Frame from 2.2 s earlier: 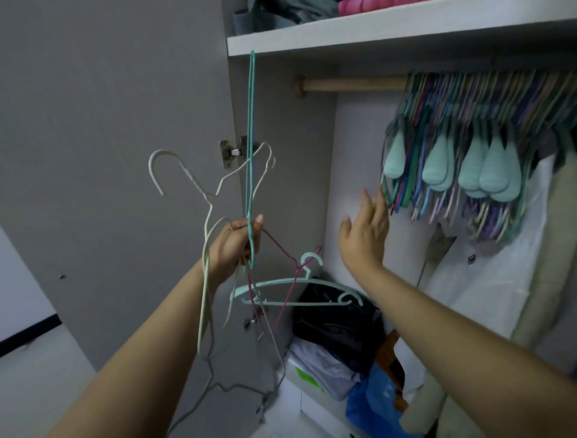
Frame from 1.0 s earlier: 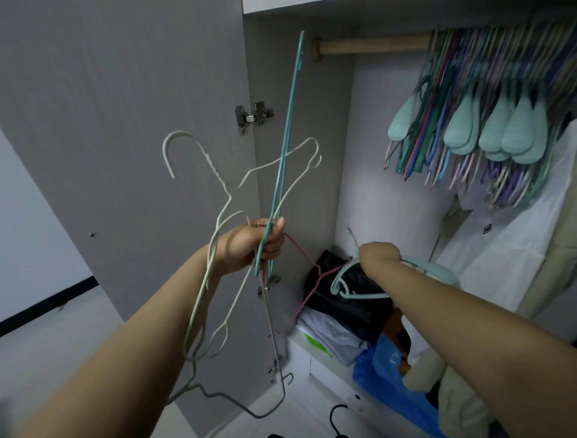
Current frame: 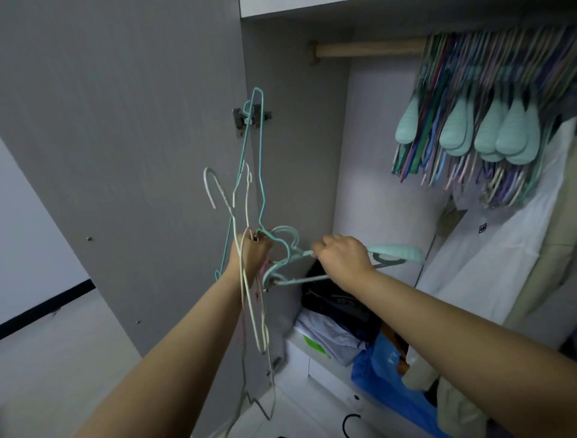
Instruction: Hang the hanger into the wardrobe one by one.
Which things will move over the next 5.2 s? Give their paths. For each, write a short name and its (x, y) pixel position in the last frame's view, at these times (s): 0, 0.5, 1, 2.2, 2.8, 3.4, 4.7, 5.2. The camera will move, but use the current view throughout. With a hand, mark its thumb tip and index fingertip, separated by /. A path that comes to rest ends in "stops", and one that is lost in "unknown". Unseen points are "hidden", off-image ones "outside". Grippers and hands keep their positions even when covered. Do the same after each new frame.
mint plastic hanger: (334, 263) (340, 271) (340, 269) (385, 105) (395, 118) stops
pink wire hanger: (262, 278) (256, 305) (257, 274) (268, 221) (319, 243) (327, 257) (346, 155) (370, 105)
teal wire hanger: (247, 185) (265, 193) (241, 198) (284, 122) (260, 171) (224, 190) (194, 226) (203, 192)
white wire hanger: (248, 248) (251, 251) (239, 247) (264, 190) (248, 221) (224, 245) (252, 243) (261, 217)
beige wire hanger: (256, 370) (230, 372) (244, 363) (256, 294) (278, 336) (294, 363) (292, 338) (289, 314)
left hand: (270, 239)/(271, 241) (275, 251)/(273, 256) (262, 235)/(265, 243) (291, 169)/(292, 191) (275, 198)/(274, 215) (245, 217)/(252, 234) (272, 220)/(279, 233) (280, 192)/(285, 207)
right hand: (328, 268)/(327, 258) (328, 259)/(335, 254) (363, 243)/(382, 251) (373, 98)/(378, 99) (334, 175)/(342, 181) (361, 291)/(366, 301) (348, 201)/(344, 208) (369, 123)/(366, 117)

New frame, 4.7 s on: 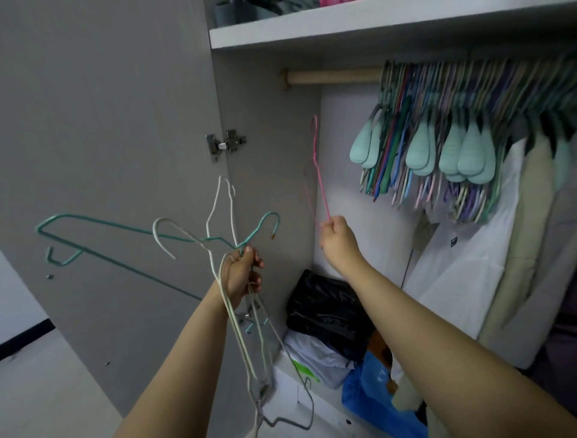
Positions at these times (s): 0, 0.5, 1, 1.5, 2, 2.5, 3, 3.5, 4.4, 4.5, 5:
pink wire hanger: (318, 181) (338, 130) (349, 145) (349, 187) stops
teal wire hanger: (167, 257) (168, 212) (192, 245) (231, 290) (236, 297) (287, 297) (289, 315) (323, 280) (265, 323) (259, 320) (321, 283)
white wire hanger: (230, 271) (238, 243) (243, 265) (263, 297) (258, 303) (264, 318) (263, 330) (256, 318) (226, 301) (212, 303) (213, 291)
beige wire hanger: (275, 370) (271, 344) (255, 384) (256, 416) (294, 412) (256, 433) (236, 423) (228, 423) (201, 384) (191, 387) (207, 389)
left hand: (250, 245)/(257, 258) (256, 217)/(262, 232) (263, 249)/(265, 264) (295, 291)/(292, 310) (280, 278)/(291, 290) (294, 308)/(308, 319) (291, 325)/(278, 344) (285, 328)/(285, 345) (243, 314)/(248, 321) (231, 311)/(239, 317) (232, 285)/(230, 296)
right hand: (325, 222)/(321, 230) (341, 146)/(337, 140) (329, 193)/(344, 176) (278, 264)/(267, 236) (294, 264)/(279, 272) (337, 254)/(326, 253) (298, 268)/(300, 288) (309, 263)/(314, 269) (320, 290)/(341, 295) (329, 280)/(352, 291) (347, 240)/(358, 256)

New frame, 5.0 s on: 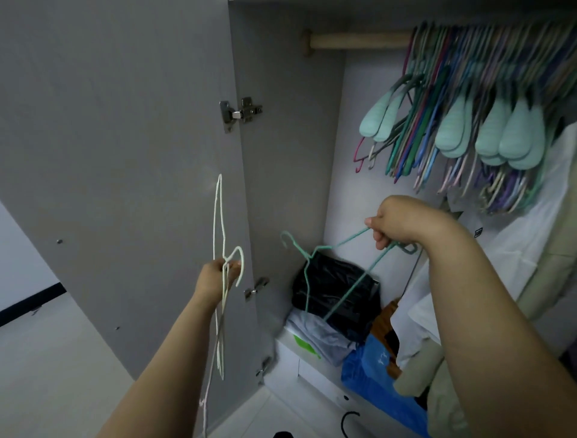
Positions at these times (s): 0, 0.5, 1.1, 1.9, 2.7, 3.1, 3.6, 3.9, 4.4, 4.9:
teal wire hanger: (338, 269) (347, 100) (378, 81) (366, 149) stops
white wire hanger: (221, 266) (250, 220) (256, 203) (274, 226) (317, 246) (288, 282) (271, 271) (252, 250) (264, 201) (275, 209)
beige wire hanger: (212, 361) (221, 295) (217, 277) (288, 316) (340, 376) (262, 324) (359, 319) (295, 188) (317, 81) (297, 106)
left hand: (240, 262)/(238, 273) (272, 222)/(263, 229) (275, 195)/(268, 204) (281, 219)/(283, 227) (334, 298)/(314, 281) (289, 304)/(284, 316) (262, 286)/(272, 284) (258, 257)/(265, 257) (269, 196)/(276, 199) (256, 202)/(274, 207)
right hand: (364, 224)/(374, 241) (375, 137)/(376, 134) (393, 126)/(399, 96) (312, 224)/(315, 208) (334, 246)/(323, 252) (318, 299)/(328, 288) (371, 274)/(372, 282) (348, 195)/(340, 197) (360, 117)/(363, 119) (348, 179)/(378, 169)

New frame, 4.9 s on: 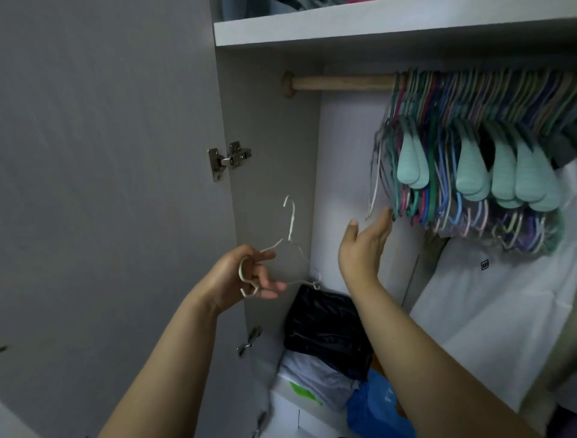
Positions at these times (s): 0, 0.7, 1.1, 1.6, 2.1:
white wire hanger: (281, 264) (306, 243) (340, 178) (353, 132) (381, 140)
left hand: (260, 258)/(279, 260) (212, 245)/(231, 239) (258, 241)/(269, 248) (275, 256)/(277, 265) (271, 266)/(274, 273)
right hand: (356, 222)/(384, 210) (381, 259)/(365, 248) (425, 215)/(402, 181) (368, 155)/(367, 134) (383, 159)/(381, 149)

